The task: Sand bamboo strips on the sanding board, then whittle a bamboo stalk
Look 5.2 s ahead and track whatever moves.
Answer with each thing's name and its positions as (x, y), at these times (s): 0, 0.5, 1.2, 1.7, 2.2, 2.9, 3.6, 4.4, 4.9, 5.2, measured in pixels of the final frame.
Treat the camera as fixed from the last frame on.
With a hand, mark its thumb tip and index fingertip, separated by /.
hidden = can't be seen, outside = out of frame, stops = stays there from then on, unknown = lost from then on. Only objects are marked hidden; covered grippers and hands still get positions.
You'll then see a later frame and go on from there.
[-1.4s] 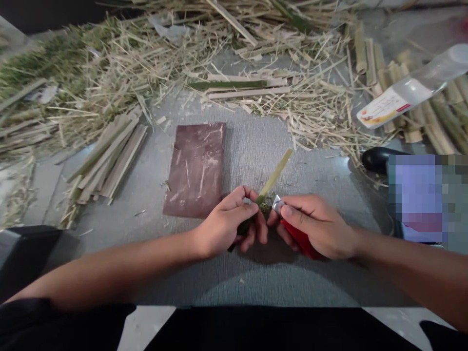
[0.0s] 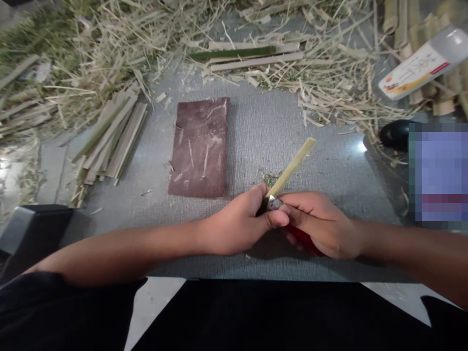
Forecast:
red utility knife: (298, 232) (307, 231) (298, 225) (316, 193) (310, 235) (309, 214) (309, 236) (305, 232) (306, 234) (296, 230)
left hand: (299, 220)/(273, 210) (295, 224)/(271, 206) (297, 219)/(276, 214) (287, 212)/(273, 204) (293, 232)/(271, 209) (285, 209)/(264, 206) (292, 228)/(269, 207) (291, 224)/(268, 206) (291, 223)/(267, 204) (287, 210)/(263, 201)
right hand: (274, 205)/(288, 231) (272, 210)/(287, 230) (278, 198)/(286, 221) (309, 159)/(301, 180) (272, 210)/(288, 233) (292, 182)/(293, 208) (270, 210)/(287, 232) (268, 206)/(286, 229) (267, 210)/(288, 229) (272, 199)/(288, 226)

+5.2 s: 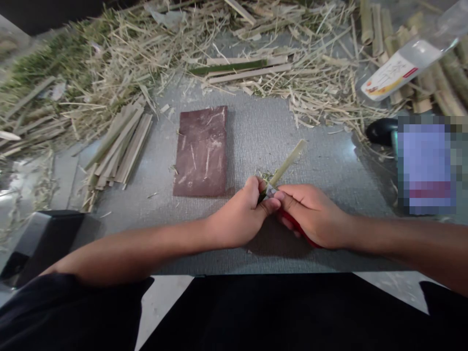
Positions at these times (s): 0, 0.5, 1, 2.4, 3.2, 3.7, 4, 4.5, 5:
red utility knife: (292, 221) (297, 224) (306, 199) (300, 224) (299, 223) (299, 222) (303, 203) (301, 214) (299, 223)
left hand: (284, 204)/(262, 197) (281, 206)/(265, 194) (289, 210)/(268, 198) (282, 213)/(266, 201) (282, 208)/(263, 200) (286, 209)/(265, 201) (294, 215)/(277, 205) (295, 219)/(278, 203) (290, 212)/(274, 209)
right hand: (269, 195)/(285, 219) (263, 199)/(284, 218) (279, 175)/(284, 182) (264, 200)/(285, 221) (266, 194)/(285, 218) (268, 192)/(285, 216) (274, 181)/(283, 188) (277, 189)/(286, 214) (270, 200)/(284, 221)

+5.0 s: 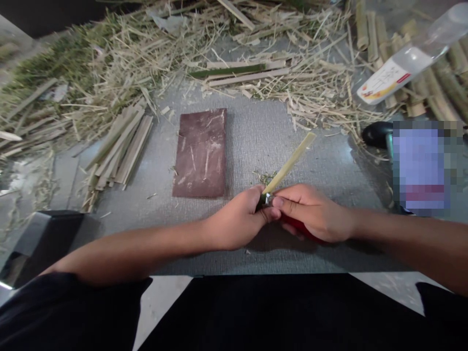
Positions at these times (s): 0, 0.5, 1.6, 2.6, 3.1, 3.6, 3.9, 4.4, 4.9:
left hand: (288, 213)/(272, 209) (286, 210)/(270, 208) (294, 216)/(275, 208) (288, 223)/(275, 206) (292, 229)/(277, 208) (298, 229)/(277, 217) (300, 230)/(271, 220) (298, 227)/(273, 221) (290, 221)/(275, 206)
right hand: (268, 201)/(281, 222) (269, 197)/(281, 219) (267, 200)/(284, 218) (263, 208)/(285, 224) (263, 209)/(288, 227) (263, 205)/(286, 225) (261, 209)/(284, 227) (261, 209)/(285, 226) (264, 201)/(284, 221)

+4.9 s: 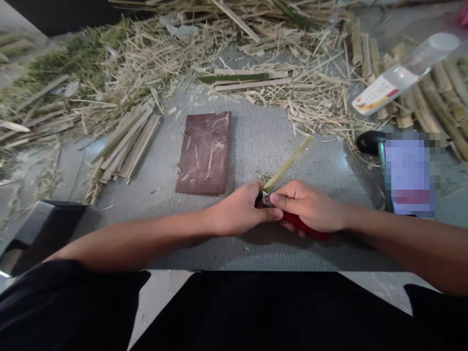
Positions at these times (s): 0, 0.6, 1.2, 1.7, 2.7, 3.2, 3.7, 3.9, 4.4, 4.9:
left hand: (288, 218)/(274, 205) (289, 219)/(274, 204) (289, 210)/(275, 207) (284, 216)/(269, 203) (289, 212)/(269, 204) (287, 207)/(267, 202) (286, 204)/(266, 201) (284, 203)/(266, 201) (283, 201)/(265, 198) (282, 203)/(265, 197)

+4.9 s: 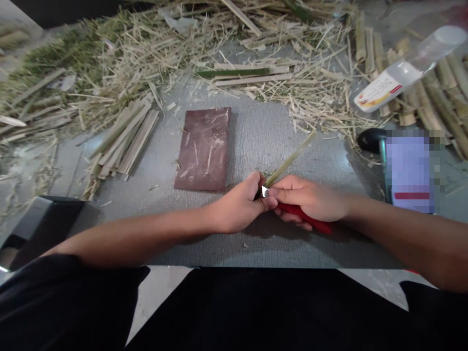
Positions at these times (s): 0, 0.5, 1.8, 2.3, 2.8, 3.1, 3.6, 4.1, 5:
red utility knife: (296, 212) (289, 214) (289, 216) (296, 201) (296, 208) (296, 214) (294, 215) (288, 215) (295, 214)
left hand: (282, 200)/(264, 194) (276, 194)/(262, 192) (269, 199)/(260, 193) (289, 206)/(266, 196) (289, 206)/(267, 193) (290, 209)/(268, 199) (289, 201)/(265, 198) (286, 194)/(262, 197) (284, 201)/(263, 195)
right hand: (263, 191)/(280, 211) (267, 186)/(280, 210) (265, 189)/(276, 211) (278, 174)/(288, 189) (274, 180)/(281, 204) (267, 193)/(281, 214) (266, 189)/(280, 211) (267, 185)/(279, 209) (263, 192)/(278, 210)

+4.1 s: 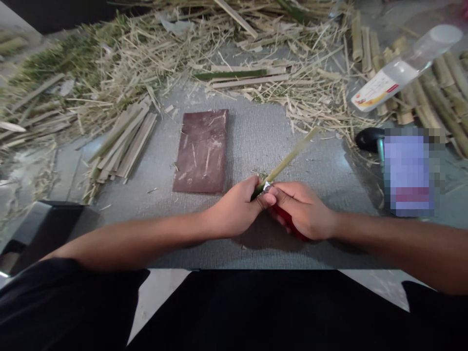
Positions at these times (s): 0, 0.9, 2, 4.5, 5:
thin green bamboo strip: (282, 166) (283, 166) (279, 165) (267, 156) (268, 161)
left hand: (284, 195)/(260, 199) (282, 202)/(262, 196) (273, 194)/(255, 192) (265, 179)/(249, 183) (262, 190)/(248, 184)

